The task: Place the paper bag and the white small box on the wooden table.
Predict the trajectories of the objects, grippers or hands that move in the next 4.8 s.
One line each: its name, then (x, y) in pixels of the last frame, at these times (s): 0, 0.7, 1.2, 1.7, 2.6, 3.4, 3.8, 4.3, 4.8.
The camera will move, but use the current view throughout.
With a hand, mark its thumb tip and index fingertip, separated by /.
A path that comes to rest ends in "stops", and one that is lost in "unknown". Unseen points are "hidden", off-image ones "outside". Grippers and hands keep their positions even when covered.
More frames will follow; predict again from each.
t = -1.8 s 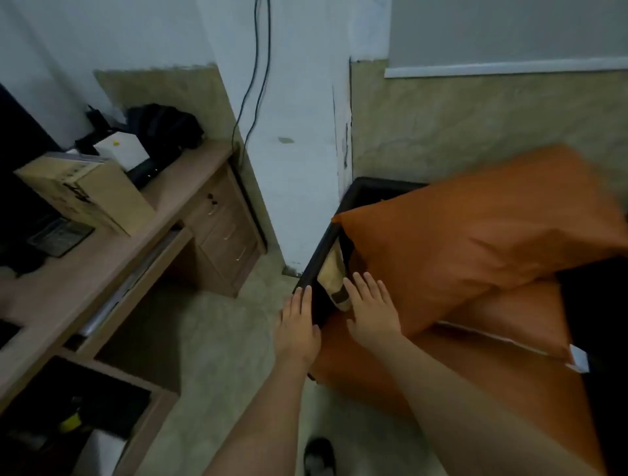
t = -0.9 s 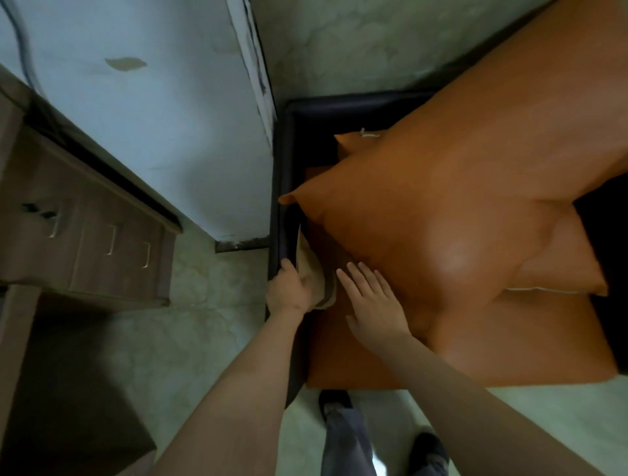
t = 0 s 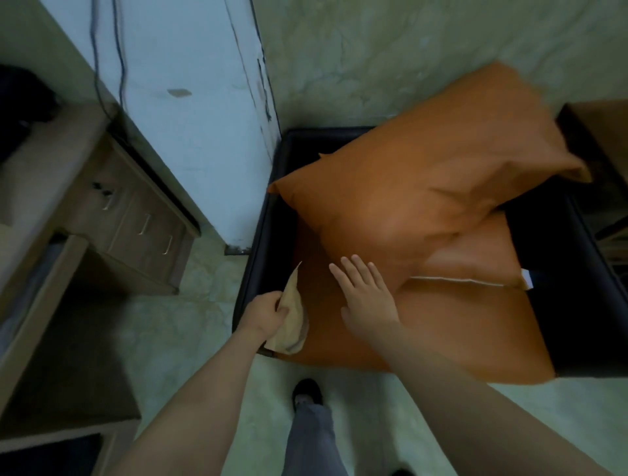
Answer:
brown paper pouch: (289, 319) (436, 382) (505, 330) (488, 289) (478, 286) (513, 280) (607, 251) outside outside
small white box (charger): (527, 280) (527, 280) (527, 280) (527, 280) hidden (574, 271) outside outside outside
left hand: (286, 305)/(288, 308) (447, 361)/(446, 374) (519, 307)/(518, 313) (505, 276)/(499, 278) (493, 265)/(486, 267) (529, 262)/(527, 267) outside/(625, 234) outside outside
right hand: (342, 299)/(332, 257) (547, 375)/(548, 317) (596, 333)/(600, 286) (554, 296)/(561, 258) (515, 279)/(511, 261) (570, 276)/(573, 247) outside outside outside

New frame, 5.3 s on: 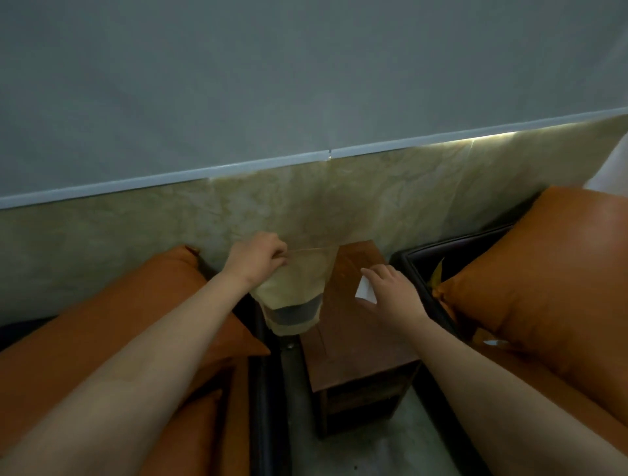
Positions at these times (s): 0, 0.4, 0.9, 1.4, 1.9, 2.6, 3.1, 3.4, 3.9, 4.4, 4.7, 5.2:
brown paper pouch: (294, 290) (285, 266) (297, 250) (297, 247) (291, 253) (299, 240) stops
small white box (charger): (365, 290) (334, 269) (337, 282) (336, 281) (336, 281) (336, 281) (336, 281) (336, 280) (338, 266) (335, 261) (329, 252) (330, 251)
left hand: (290, 255)/(279, 263) (280, 233)/(274, 238) (291, 225)/(285, 230) (291, 220)/(286, 222) (280, 242)/(270, 238) (284, 220)/(279, 223) (297, 239)/(275, 246) (329, 287)/(315, 280) (326, 286)/(323, 270) (329, 274)/(323, 262) (305, 273)/(301, 265) (306, 283)/(303, 270)
right hand: (359, 296)/(362, 264) (329, 277)/(329, 253) (335, 290)/(332, 275) (317, 279)/(326, 254) (298, 236)/(304, 230) (306, 217)/(310, 220) (306, 246)/(325, 243) (328, 287)/(337, 271) (339, 272)/(350, 265) (336, 270)/(341, 257) (326, 261)/(336, 249) (328, 264)/(337, 246)

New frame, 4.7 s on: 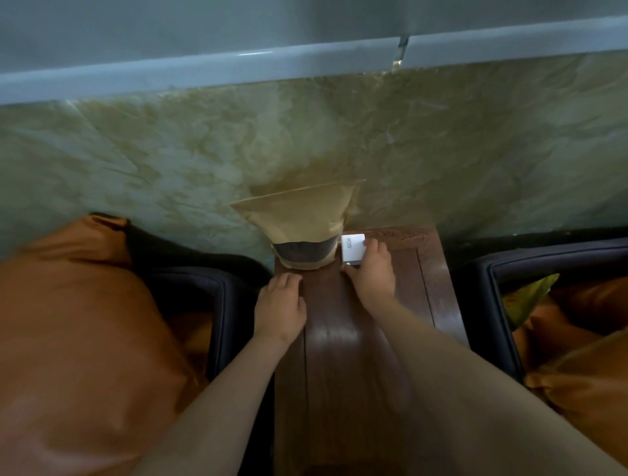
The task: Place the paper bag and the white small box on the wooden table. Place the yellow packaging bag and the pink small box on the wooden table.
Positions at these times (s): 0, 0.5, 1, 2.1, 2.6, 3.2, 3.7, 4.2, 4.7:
yellow packaging bag: (528, 299) (528, 299) (528, 299) (528, 299) (528, 299) (534, 301) (588, 307) outside hidden
left hand: (302, 291)/(299, 269) (298, 314)/(299, 283) (330, 360)/(344, 317) outside (612, 352)/(607, 308) (546, 323)/(526, 307) (603, 307)/(591, 307) outside unknown
right hand: (344, 266)/(366, 243) (345, 279)/(368, 246) (369, 377)/(398, 326) outside outside outside outside outside unknown

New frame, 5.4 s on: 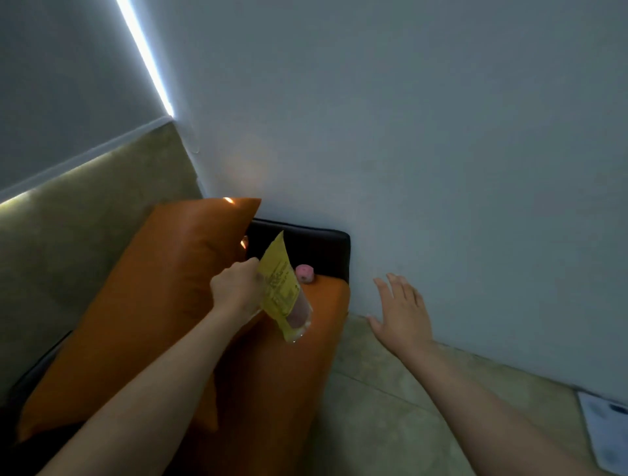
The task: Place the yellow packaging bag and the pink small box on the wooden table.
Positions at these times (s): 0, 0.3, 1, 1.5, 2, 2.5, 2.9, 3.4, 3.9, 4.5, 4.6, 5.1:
yellow packaging bag: (284, 290) (291, 294) (287, 271) (304, 273) (301, 285) (310, 280) (318, 256) (317, 293) outside outside outside outside
small pink roll-shaped box: (305, 273) (305, 273) (305, 273) (305, 273) (304, 275) (312, 270) (312, 239) (291, 260) (208, 415) outside outside outside
left hand: (255, 270)/(253, 279) (268, 280)/(265, 289) (279, 270)/(276, 274) (297, 274)/(294, 277) (298, 285)/(299, 287) (303, 280)/(303, 282) (312, 255)/(306, 260) (292, 289)/(280, 296) outside unknown
right hand: (367, 309)/(377, 272) (350, 293)/(353, 260) (333, 264)/(324, 242) (329, 274)/(311, 256) (308, 284)/(293, 267) (316, 274)/(305, 263) (317, 245)/(301, 231) (300, 273)/(271, 258) (225, 431)/(175, 420) outside outside outside

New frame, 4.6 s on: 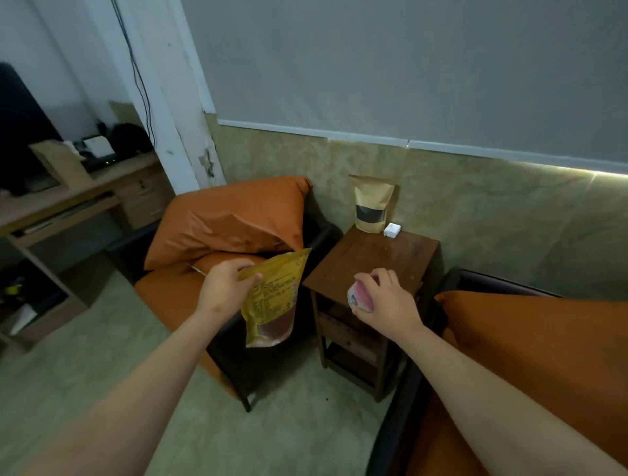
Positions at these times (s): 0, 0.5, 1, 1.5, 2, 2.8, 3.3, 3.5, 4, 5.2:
yellow packaging bag: (272, 299) (284, 235) (334, 203) (356, 199) (354, 205) (361, 211) stops
small pink roll-shaped box: (361, 296) (343, 248) (377, 234) (385, 229) (376, 242) (382, 237) (380, 240) (379, 241) (387, 245) (396, 225)
left hand: (262, 273)/(260, 270) (284, 213)/(282, 215) (330, 188)/(328, 190) (353, 192)/(353, 193) (349, 201)/(347, 196) (355, 212)/(355, 212) (355, 226)/(344, 225) (370, 240)/(366, 236) (371, 250)/(376, 244) (349, 234)/(351, 229)
right hand: (354, 307)/(357, 273) (338, 256)/(350, 233) (371, 241)/(387, 226) (380, 234)/(391, 228) (371, 248)/(383, 239) (364, 214)/(376, 216) (365, 224)/(386, 218) (372, 243)/(396, 232) (378, 248)/(396, 242) (377, 238)/(397, 227)

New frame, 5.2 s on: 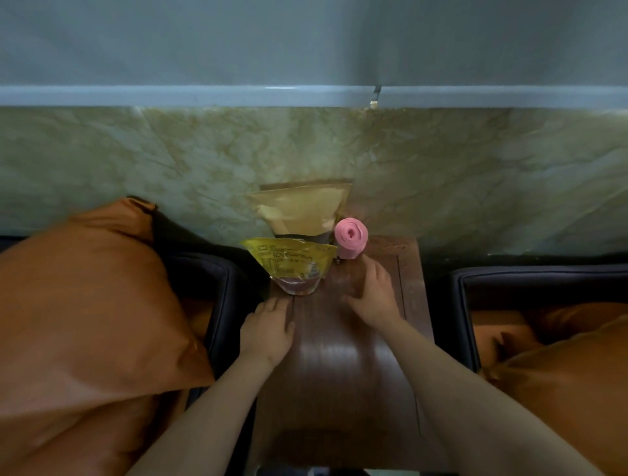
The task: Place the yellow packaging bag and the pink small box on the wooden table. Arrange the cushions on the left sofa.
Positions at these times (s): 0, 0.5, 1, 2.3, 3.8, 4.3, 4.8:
orange seat cushion: hidden (192, 391) (192, 391) (192, 391) (89, 454) (91, 453) (117, 443)
left hand: (293, 316)/(287, 293) (270, 357)/(268, 318) (223, 463)/(223, 407) outside outside outside outside
right hand: (344, 296)/(365, 257) (308, 362)/(325, 303) (247, 475)/(257, 403) outside outside outside outside

